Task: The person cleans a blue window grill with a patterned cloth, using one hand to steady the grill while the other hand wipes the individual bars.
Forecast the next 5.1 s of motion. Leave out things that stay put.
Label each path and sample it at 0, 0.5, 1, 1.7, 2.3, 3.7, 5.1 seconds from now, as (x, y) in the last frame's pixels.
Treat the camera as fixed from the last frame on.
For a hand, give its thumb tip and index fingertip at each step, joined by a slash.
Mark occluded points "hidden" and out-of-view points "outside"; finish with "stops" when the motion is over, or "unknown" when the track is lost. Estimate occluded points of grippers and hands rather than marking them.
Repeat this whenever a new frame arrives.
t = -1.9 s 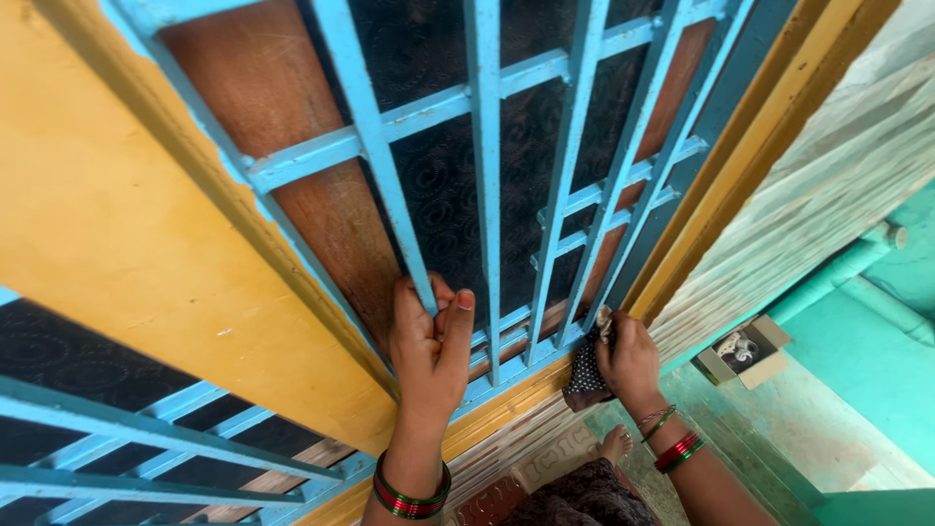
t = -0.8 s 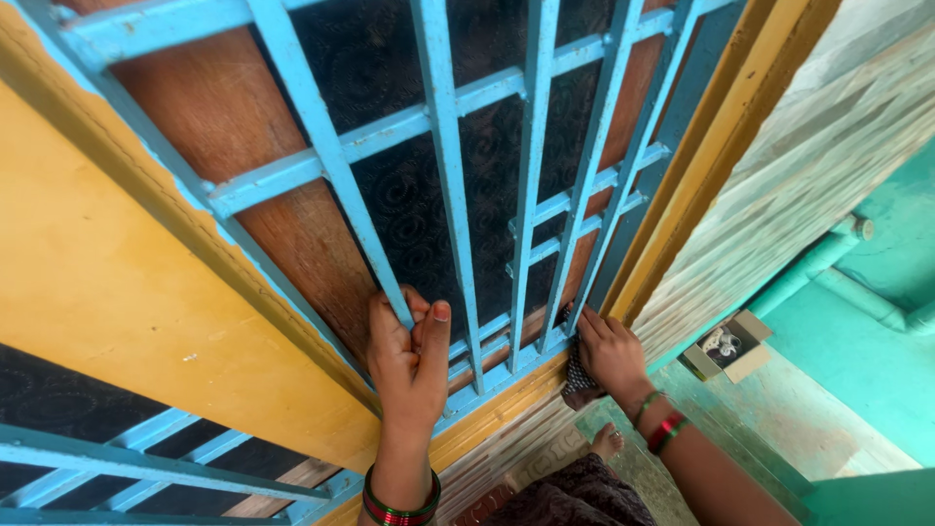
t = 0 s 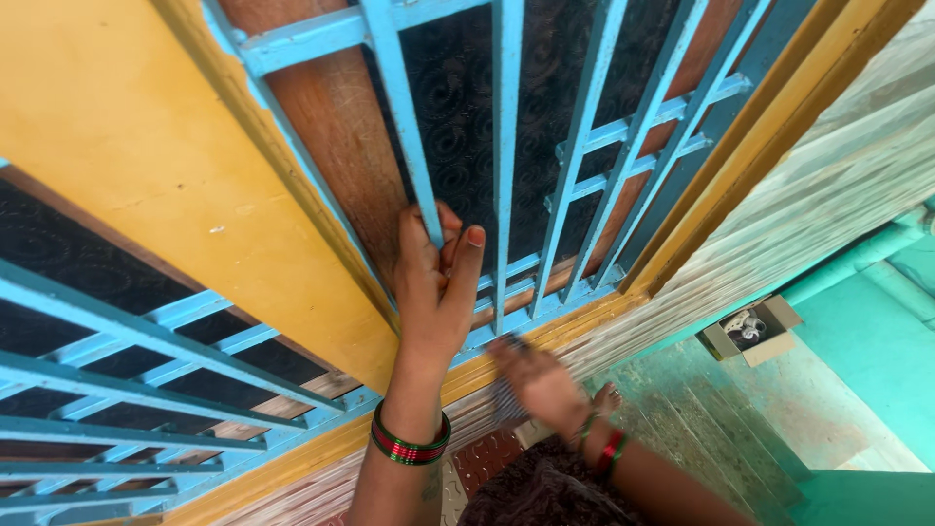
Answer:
dark polka-dot cloth: (507, 392) (506, 354) (610, 302) (477, 362) (472, 369) (488, 407) (544, 370)
left hand: (478, 228)/(455, 225) (474, 228)/(453, 229) (487, 237)/(460, 237) (488, 262)/(459, 242) (484, 254)/(455, 241) (485, 254)/(459, 243) (486, 250)/(462, 245)
right hand: (515, 362)/(497, 343) (497, 391)/(486, 354) (604, 333)/(604, 293) (469, 396)/(449, 365) (469, 405)/(455, 386) (485, 365)/(475, 335) (569, 343)/(548, 308)

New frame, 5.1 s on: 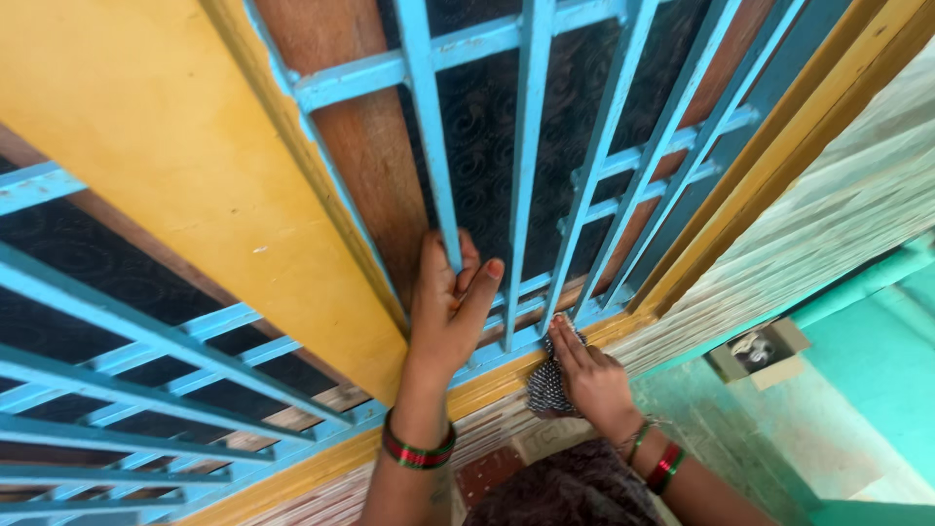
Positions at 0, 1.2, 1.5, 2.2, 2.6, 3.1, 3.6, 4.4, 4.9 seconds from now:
dark polka-dot cloth: (549, 384) (491, 380) (555, 383) (640, 250) (614, 312) (568, 308) (581, 376) (547, 341) (508, 168)
left hand: (497, 262)/(476, 256) (488, 253)/(470, 250) (490, 259)/(469, 255) (495, 255)/(476, 255) (496, 262)/(479, 258) (496, 262)/(479, 260) (492, 262)/(475, 248) (498, 266)/(479, 257) (464, 270)/(477, 268)
right hand: (574, 358)/(555, 323) (484, 414)/(473, 402) (578, 354)/(566, 334) (626, 252)/(642, 244) (637, 296)/(642, 294) (597, 263)/(603, 275) (598, 353)/(596, 347) (571, 303)/(580, 305) (550, 96)/(598, 83)

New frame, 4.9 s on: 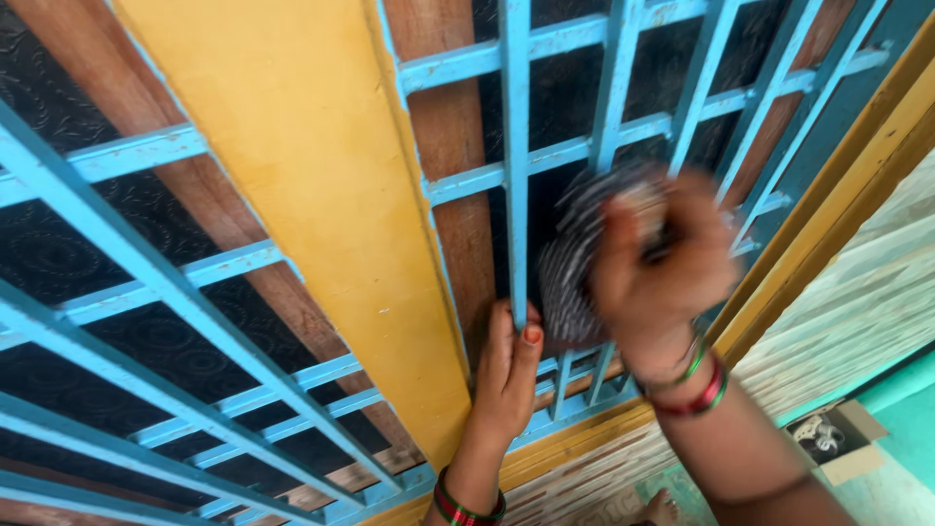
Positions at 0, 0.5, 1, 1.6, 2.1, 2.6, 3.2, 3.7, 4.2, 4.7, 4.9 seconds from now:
dark polka-dot cloth: (584, 241) (585, 207) (585, 292) (575, 333) (573, 429) (541, 359) (616, 410) (560, 426) (682, 272) (672, 348) (757, 320)
left hand: (530, 326)/(537, 325) (523, 333)/(535, 319) (533, 337)/(540, 321) (532, 333)/(540, 320) (526, 341)/(534, 319) (515, 403)/(507, 320) (559, 349)/(516, 304) (505, 308)/(534, 333) (523, 321)/(538, 342) (631, 321)/(554, 324) (802, 379)/(800, 344)
right hand: (620, 185)/(662, 177) (582, 208)/(623, 186) (572, 293)/(622, 267) (552, 350)/(555, 332) (587, 373)/(569, 349) (491, 265)/(489, 247) (528, 405)/(519, 371) (560, 424)/(539, 409) (694, 233)/(716, 209) (675, 360)/(672, 336) (802, 320)/(750, 293)

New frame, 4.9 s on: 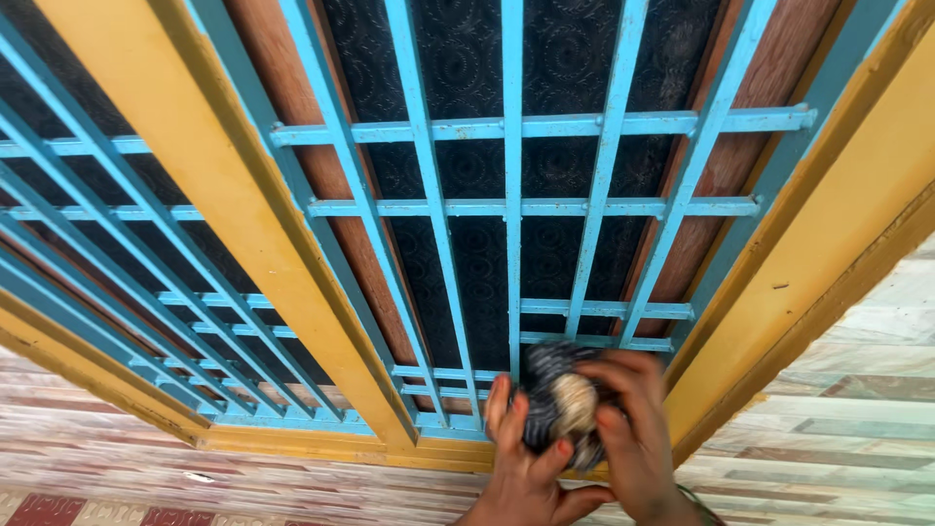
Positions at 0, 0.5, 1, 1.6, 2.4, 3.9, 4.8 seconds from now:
dark polka-dot cloth: (562, 402) (471, 290) (464, 307) (483, 371) (362, 154) (424, 400) (414, 314)
left hand: (598, 479)/(554, 431) (453, 282)/(423, 267) (505, 305)/(467, 277) (488, 380)/(477, 343) (382, 122)/(314, 62) (414, 357)/(375, 339) (448, 300)/(425, 268)
right hand: (591, 418)/(581, 379) (663, 295)/(714, 272) (647, 285)/(672, 257) (641, 275)/(679, 247) (629, 296)/(673, 258) (626, 310)/(675, 262) (625, 305)/(676, 253)

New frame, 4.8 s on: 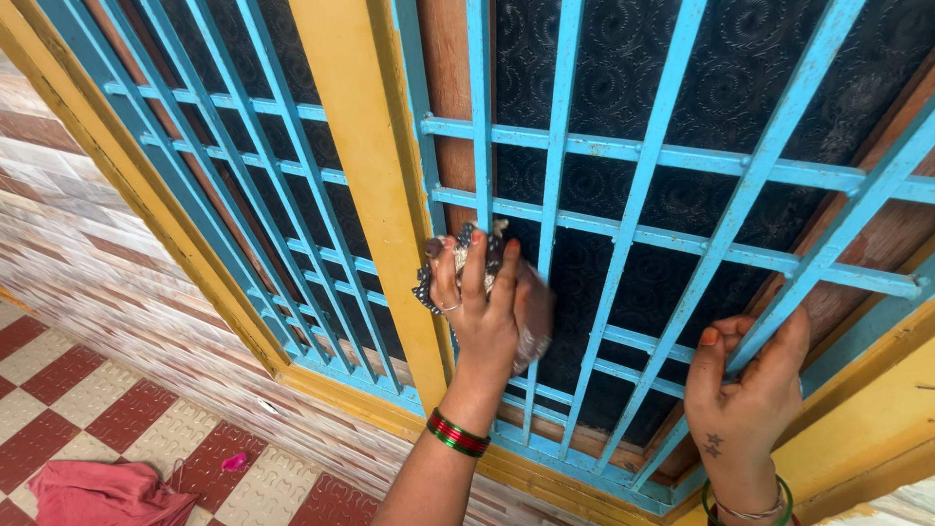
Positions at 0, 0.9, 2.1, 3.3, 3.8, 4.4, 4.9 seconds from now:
dark polka-dot cloth: (494, 285) (558, 299) (534, 392) (609, 378) (693, 236) (622, 383) (564, 395)
left hand: (529, 281)/(516, 245) (551, 299)/(538, 281) (554, 400)/(554, 388) (644, 386)/(667, 383) (698, 258)/(732, 237) (623, 365)/(635, 360) (568, 428)/(588, 416)
right hand: (713, 335)/(789, 294) (714, 338)/(789, 298) (710, 336)/(794, 298) (801, 337)/(842, 304) (787, 344)/(798, 315) (768, 347)/(797, 314) (765, 335)/(797, 310)

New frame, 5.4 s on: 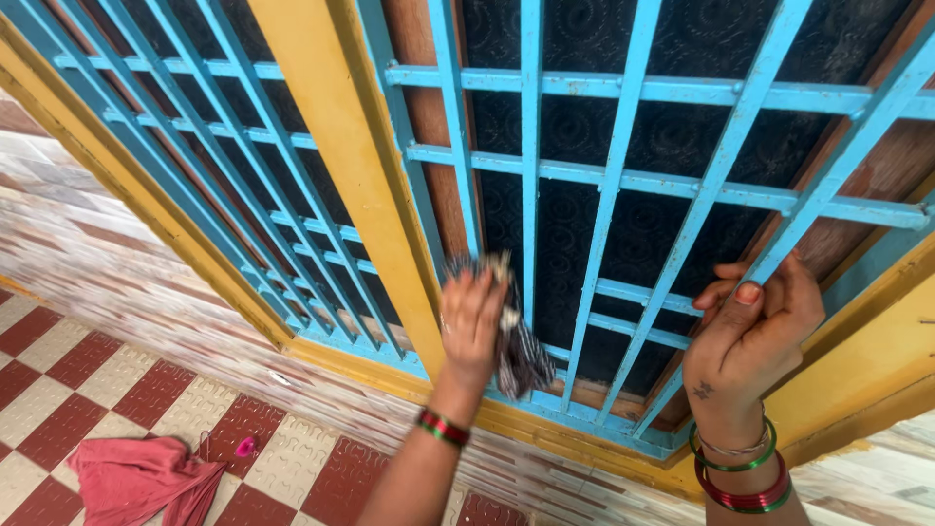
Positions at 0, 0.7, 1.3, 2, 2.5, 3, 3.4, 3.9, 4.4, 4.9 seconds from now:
dark polka-dot cloth: (507, 329) (507, 370) (784, 163) (752, 290) (613, 419) (605, 435) (668, 352) (745, 387) (617, 444) (607, 414)
left hand: (493, 303)/(503, 281) (509, 395)/(465, 391) (529, 272)/(488, 227) (530, 280)/(520, 242) (526, 279)/(521, 242) (524, 279)/(516, 246) (521, 278)/(512, 247) (522, 275)/(516, 243) (518, 275)/(510, 243) (524, 282)/(514, 246)
right hand: (746, 284)/(778, 258) (555, 435)/(581, 361) (685, 230)/(771, 178) (706, 316)/(732, 295) (608, 440)/(604, 414) (589, 459)/(578, 439) (643, 350)/(650, 337) (701, 405)/(728, 379) (616, 450)/(608, 427) (592, 444)/(577, 424)

